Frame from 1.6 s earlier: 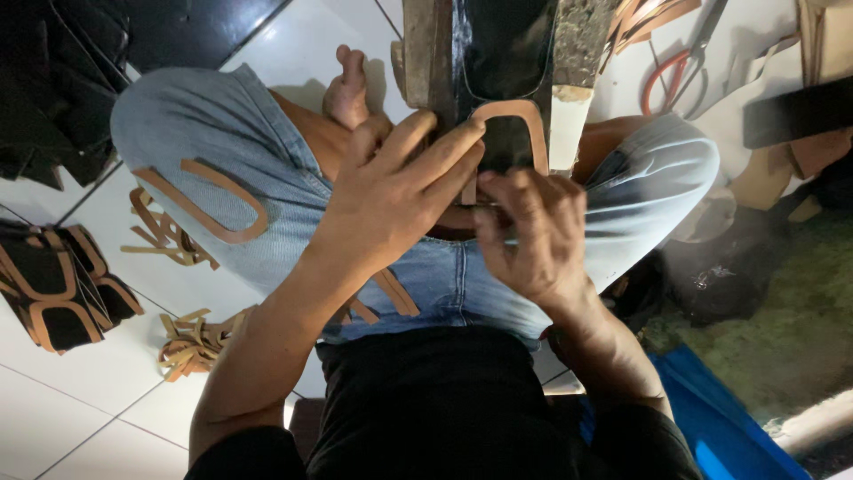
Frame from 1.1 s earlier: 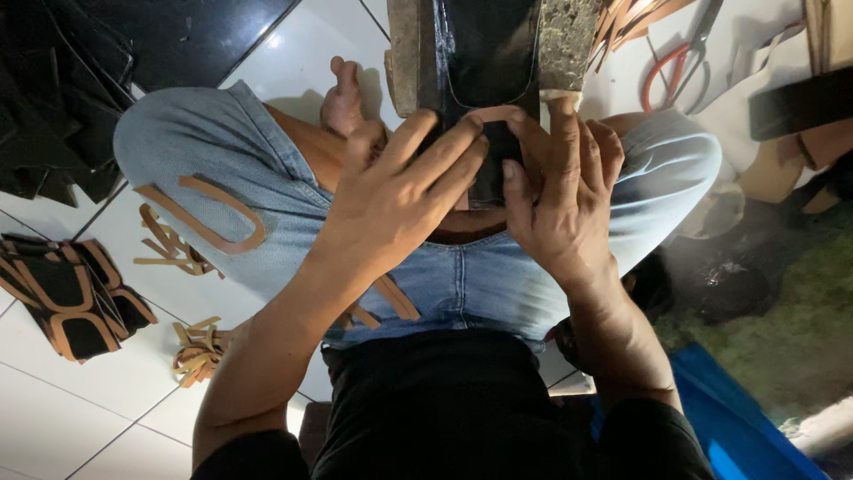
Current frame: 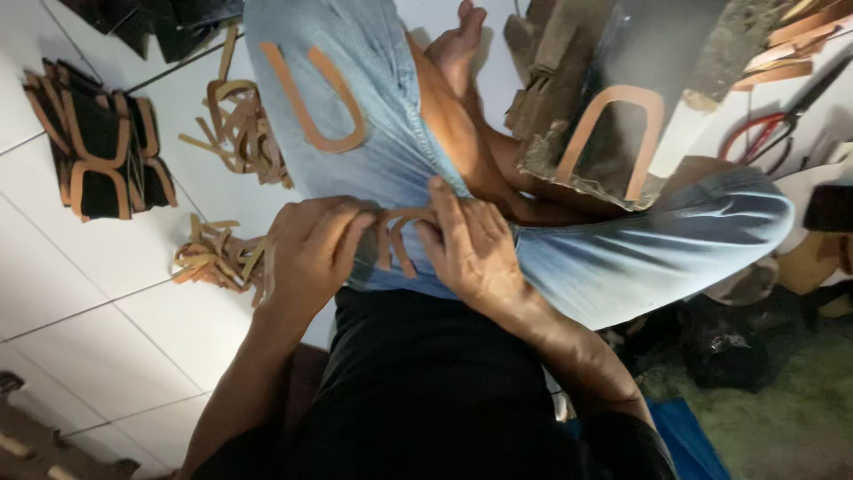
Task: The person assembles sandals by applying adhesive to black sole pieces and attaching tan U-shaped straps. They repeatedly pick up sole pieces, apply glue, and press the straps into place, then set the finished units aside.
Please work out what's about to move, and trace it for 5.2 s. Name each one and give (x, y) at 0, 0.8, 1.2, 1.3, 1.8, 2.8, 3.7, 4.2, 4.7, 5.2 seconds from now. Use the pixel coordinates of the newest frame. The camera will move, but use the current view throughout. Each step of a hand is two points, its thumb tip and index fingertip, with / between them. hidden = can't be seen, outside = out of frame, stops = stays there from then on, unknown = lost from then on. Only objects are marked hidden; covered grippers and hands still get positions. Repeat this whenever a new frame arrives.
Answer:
long tan U-shaped strap: hidden hidden hidden hidden hidden (171, 280) (166, 312) (267, 344) (282, 330) (279, 318)
tan U-shaped strap: hidden hidden hidden hidden hidden hidden (185, 323) (283, 328) (295, 310) (286, 288)
yellowish tan U-shaped strap: hidden hidden hidden hidden hidden hidden (169, 345) (215, 399) (213, 379) (175, 345)
left hand: (369, 216)/(361, 211) (279, 167)/(250, 148) (184, 152)/(179, 154) (175, 170)/(178, 174) (222, 271)/(212, 272) (181, 297)/(175, 293) (151, 308)/(153, 309) (263, 317)/(269, 319) (286, 319)/(285, 322) (305, 310)/(296, 317)
right hand: (422, 220)/(443, 179) (445, 233)/(467, 186) (457, 240)/(474, 195) (462, 241)/(480, 195) (478, 229)/(494, 190) (484, 228)/(499, 193) (444, 228)/(452, 188) (308, 322)/(285, 258) (304, 339)/(279, 272) (346, 328)/(319, 276)

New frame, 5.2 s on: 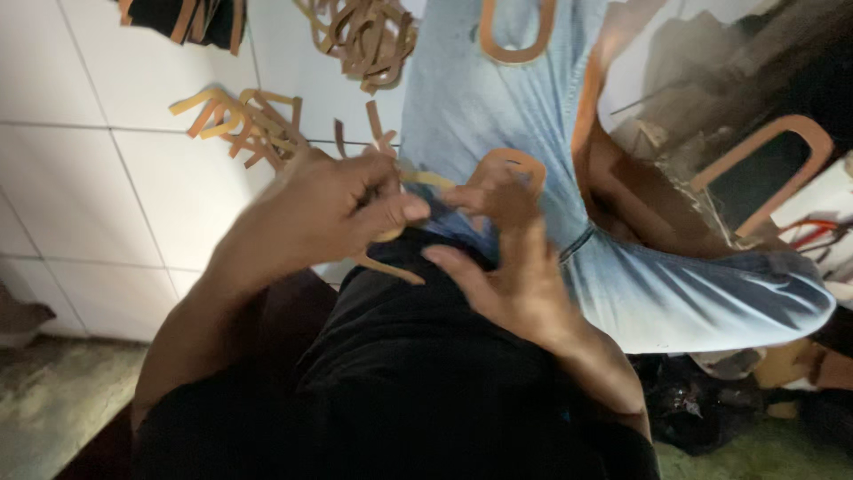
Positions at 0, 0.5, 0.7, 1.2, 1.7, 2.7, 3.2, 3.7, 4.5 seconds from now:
long tan U-shaped strap: (377, 207) (415, 214) (423, 199) (437, 158) (420, 190) (430, 195) hidden hidden (445, 207)
tan U-shaped strap: (400, 180) (450, 252) (501, 226) (513, 205) (521, 234) (511, 185) (619, 194) (508, 200) (512, 171)
yellowish tan U-shaped strap: (380, 167) (406, 215) (416, 137) (414, 125) (370, 107) stops
left hand: (418, 211)/(384, 215) (414, 189)/(379, 206) (390, 167)/(362, 192) (420, 200)/(420, 145) (419, 194)/(415, 179) (447, 221)/(461, 211) (387, 194)/(397, 176) (353, 188)/(367, 170) (462, 240)/(483, 157)
right hand: (443, 250)/(486, 182) (465, 273)/(533, 207) (513, 242)/(584, 183) (531, 232)/(593, 174) (543, 259)/(594, 197) (501, 218)/(594, 165) (639, 205)/(692, 142) (540, 200)/(590, 121) (526, 209)/(651, 166)

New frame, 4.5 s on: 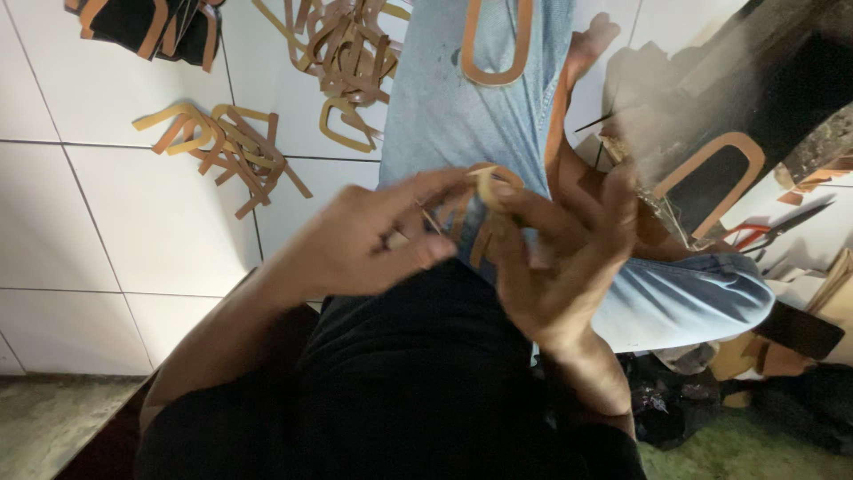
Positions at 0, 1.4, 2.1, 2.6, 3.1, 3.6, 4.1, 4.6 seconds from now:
long tan U-shaped strap: (429, 220) (360, 232) (508, 203) (529, 203) (623, 216) (608, 223) (609, 219) (629, 227)
yellowish tan U-shaped strap: (344, 125) (344, 125) (344, 125) (344, 125) (336, 132) (333, 134) (346, 131) (329, 160)
left hand: (447, 250)/(462, 172) (346, 230)/(393, 214) (488, 220)/(510, 215) (485, 285)/(510, 281) (330, 107)/(334, 100) (323, 135)/(313, 126) (341, 163)/(353, 134) (302, 183)/(303, 179)
right hand: (504, 218)/(614, 176) (521, 224)/(601, 190) (525, 230)/(608, 142) (544, 227)/(638, 147) (661, 227)/(754, 174) (640, 230)/(708, 186) (633, 226)/(697, 184) (655, 233)/(721, 197)

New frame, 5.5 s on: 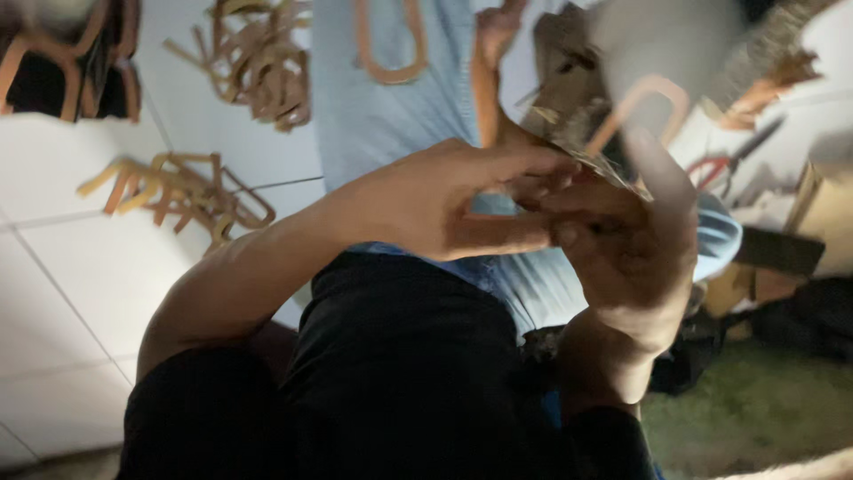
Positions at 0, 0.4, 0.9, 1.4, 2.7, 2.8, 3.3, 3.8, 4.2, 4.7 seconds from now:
long tan U-shaped strap: (573, 213) (605, 231) (701, 185) (669, 195) (679, 105) (676, 106) (669, 100) (661, 95) (662, 99) (670, 97)
left hand: (532, 237)/(566, 173) (591, 227)/(588, 223) (614, 244)/(620, 212) (632, 186)/(644, 161) (667, 81)/(652, 61) (666, 102)/(667, 73) (638, 125)/(674, 98) (632, 116)/(674, 95) (637, 115)/(685, 98) (647, 113)/(703, 95)
right hand: (571, 231)/(643, 146) (618, 242)/(698, 172) (705, 219)/(777, 176) (716, 195)/(824, 159) (708, 111)/outside (706, 111)/outside (703, 100)/outside (707, 89)/outside (710, 79)/outside (715, 73)/outside

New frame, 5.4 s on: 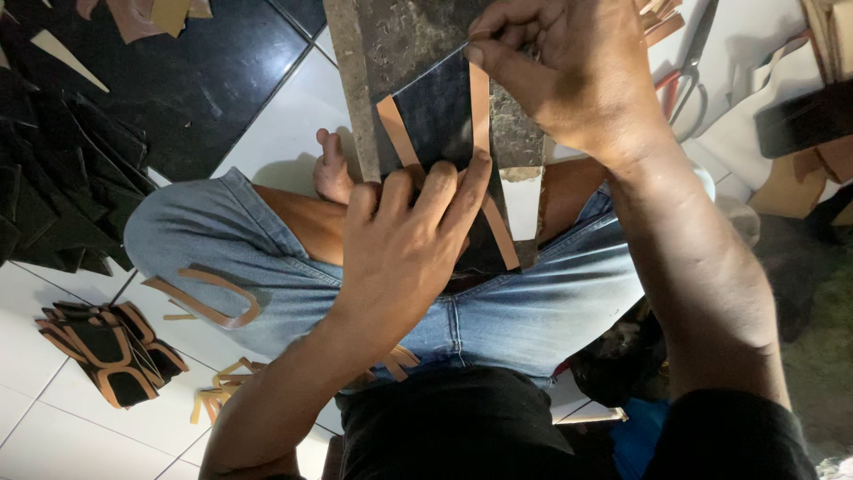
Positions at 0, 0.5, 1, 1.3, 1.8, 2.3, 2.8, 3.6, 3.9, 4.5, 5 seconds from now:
long tan U-shaped strap: (460, 171) (467, 165) (464, 167) (469, 169) (469, 169) (469, 169) (457, 189) (446, 191) (457, 184) stops
left hand: (459, 202)/(481, 158) (471, 193)/(480, 158) (479, 179)/(473, 173) (475, 189)/(473, 179) (477, 194)/(477, 173) (413, 147)/(394, 109) (427, 118)/(411, 118) (423, 100)/(406, 104) (433, 139)/(417, 120) (437, 155)/(433, 122) (470, 206)/(450, 167)
right hand: (478, 48)/(485, 28) (487, 38)/(500, 12) (515, 37)/outside (507, 98)/(560, 12) (508, 65)/outside (482, 174)/(519, 115) (457, 188)/(491, 124) (454, 189)/(468, 135) (459, 186)/(477, 131) (477, 201)/(480, 163) (502, 198)/(516, 164)

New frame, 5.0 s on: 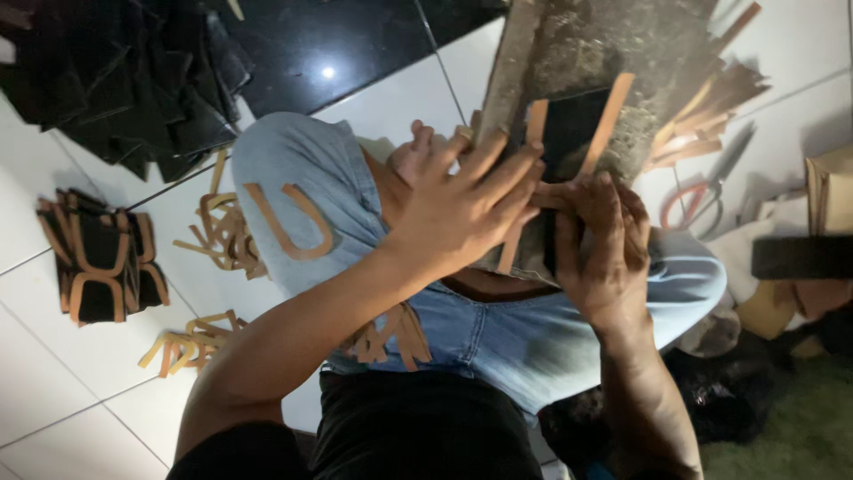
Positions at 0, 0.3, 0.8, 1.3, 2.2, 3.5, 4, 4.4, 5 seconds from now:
black sole piece: (560, 167) (560, 167) (560, 167) (560, 167) (560, 167) (527, 234) (542, 287) (564, 307) (388, 244)
short tan U-shaped strap: (546, 201) (546, 201) (546, 201) (546, 201) (546, 201) (539, 251) (564, 298) (585, 320) (426, 248)
long tan U-shaped strap: (553, 187) (553, 187) (553, 187) (553, 187) (553, 187) (537, 241) (559, 293) (584, 317) (406, 246)
left hand: (535, 212)/(529, 173) (544, 235)/(550, 180) (548, 248)/(559, 187) (507, 191)/(511, 141) (518, 218)/(522, 186) (491, 226)/(482, 193) (506, 298)/(514, 285) (508, 303)/(512, 279) (400, 246)/(389, 236)
right hand: (568, 210)/(607, 172) (595, 180)/(660, 129) (612, 106)/(672, 45) (543, 224)/(593, 179) (560, 208)/(598, 170) (590, 259)/(650, 220) (601, 292)/(669, 235) (587, 293)/(633, 213) (546, 302)/(582, 259)

